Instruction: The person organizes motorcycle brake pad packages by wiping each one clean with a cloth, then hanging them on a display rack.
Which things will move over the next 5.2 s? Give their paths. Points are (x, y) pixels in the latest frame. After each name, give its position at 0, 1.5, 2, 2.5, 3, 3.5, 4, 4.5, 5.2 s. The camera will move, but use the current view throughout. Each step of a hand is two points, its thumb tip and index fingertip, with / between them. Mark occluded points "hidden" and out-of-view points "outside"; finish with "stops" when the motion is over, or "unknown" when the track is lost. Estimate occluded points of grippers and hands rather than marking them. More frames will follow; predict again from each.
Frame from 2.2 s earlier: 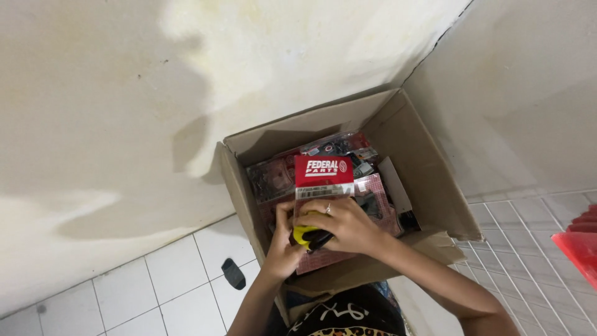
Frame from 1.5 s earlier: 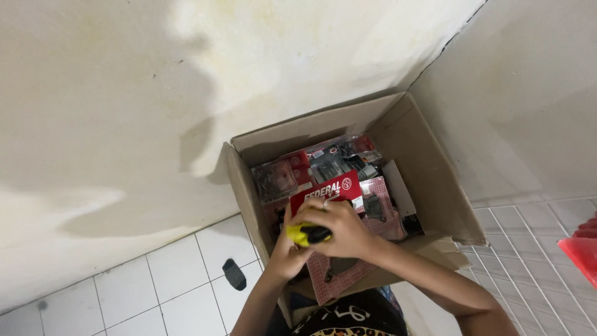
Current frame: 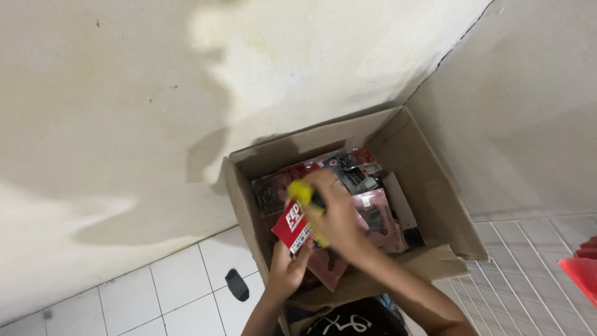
red Federal Parts brake pad package: (315, 231) (303, 220) (297, 219) (292, 215) (284, 204) (287, 215) (291, 205) (304, 219) (323, 242)
yellow and black cloth: (309, 205) (352, 231) (339, 245) (341, 252) (311, 271) (354, 234) (285, 251) (338, 234) (297, 194)
left hand: (310, 244)/(298, 217) (307, 240)/(300, 224) (303, 236)/(295, 223) (298, 233)/(287, 221) (290, 226)/(275, 210) (289, 228)/(275, 210) (258, 225)/(279, 214) (266, 221)/(278, 208) (307, 238)/(309, 218)
right hand: (306, 199)/(302, 183) (355, 226)/(348, 205) (339, 241)/(329, 224) (340, 255)/(337, 234) (319, 267)/(312, 248) (343, 220)/(348, 204) (281, 261)/(285, 233) (323, 239)/(320, 219) (279, 200)/(289, 185)

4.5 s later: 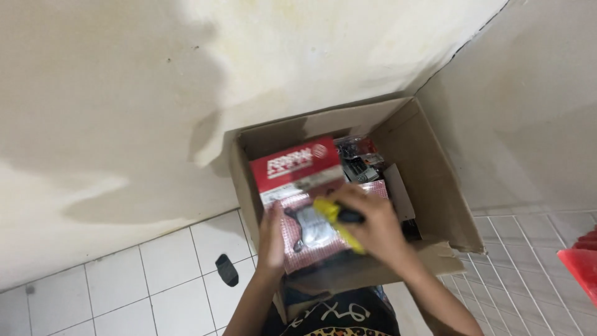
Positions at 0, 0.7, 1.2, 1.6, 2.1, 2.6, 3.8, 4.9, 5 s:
red Federal Parts brake pad package: (304, 205) (323, 229) (326, 223) (312, 218) (307, 206) (286, 224) (289, 233) (290, 240) (291, 241)
yellow and black cloth: (340, 219) (300, 179) (283, 201) (295, 169) (373, 231) (349, 219) (300, 199) (275, 218) (301, 175)
left hand: (267, 205)/(278, 194) (307, 224)/(310, 205) (316, 234)/(308, 206) (307, 225)/(307, 212) (284, 217)/(280, 199) (228, 222)/(265, 201) (234, 242)/(274, 204) (259, 224)/(284, 197) (261, 235)/(287, 198)
right hand: (324, 225)/(322, 205) (282, 184)/(293, 169) (270, 197)/(276, 178) (289, 160)/(297, 147) (345, 212)/(342, 203) (319, 218)/(332, 191) (294, 219)/(289, 197) (278, 221)/(275, 202) (298, 191)/(299, 173)

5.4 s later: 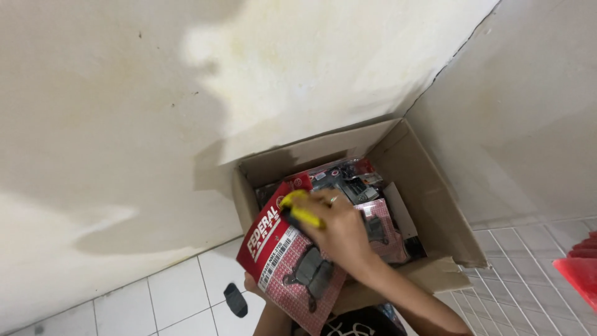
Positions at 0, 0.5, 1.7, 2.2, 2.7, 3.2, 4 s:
red Federal Parts brake pad package: (296, 254) (290, 254) (284, 245) (298, 253) (303, 255) (311, 257) (308, 250)
yellow and black cloth: (300, 210) (312, 254) (328, 291) (341, 268) (329, 251) (306, 235) (286, 245)
left hand: (238, 270)/(272, 233) (240, 254)/(269, 234) (227, 244)/(261, 216) (248, 240)/(275, 227) (257, 240)/(286, 229) (276, 254)/(304, 235) (275, 249)/(301, 227)
right hand: (294, 240)/(290, 220) (311, 260)/(295, 251) (329, 299)/(324, 283) (343, 270)/(337, 253) (330, 257)/(324, 241) (310, 237)/(311, 218) (287, 235)/(283, 220)

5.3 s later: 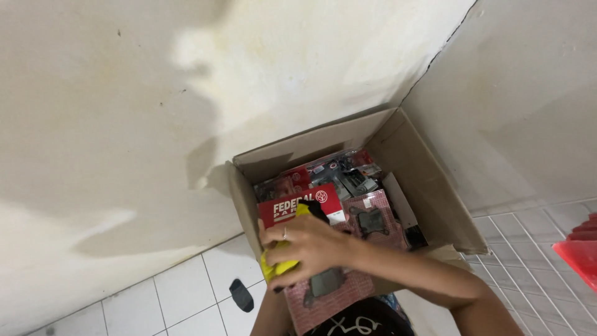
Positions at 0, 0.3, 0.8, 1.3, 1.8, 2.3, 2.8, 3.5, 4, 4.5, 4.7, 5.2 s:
red Federal Parts brake pad package: (316, 255) (310, 257) (298, 251) (289, 236) (289, 234) (269, 222) (262, 221) (271, 217) (276, 227) (288, 227) (297, 218) (293, 219)
yellow and black cloth: (285, 247) (297, 220) (300, 230) (294, 251) (279, 253) (303, 277) (301, 279) (294, 269) (323, 259) (357, 243) (368, 235) (382, 224)
left hand: (286, 218)/(299, 212) (263, 222)/(295, 215) (254, 248)/(285, 231) (281, 262)/(292, 236) (251, 270)/(278, 249) (222, 255)/(253, 222) (212, 251)/(243, 208) (219, 227)/(264, 191) (216, 228)/(251, 193) (226, 221)/(263, 197) (234, 218)/(279, 197) (232, 215)/(273, 194)
right hand: (267, 272)/(272, 252) (275, 232)/(287, 223) (281, 234)/(294, 229) (286, 241)/(292, 237) (263, 240)/(274, 238) (272, 305)/(283, 294) (283, 317)/(293, 287) (294, 281)/(288, 256) (315, 271)/(308, 251) (346, 240)/(349, 220) (358, 229)/(364, 210) (386, 213)/(388, 193)

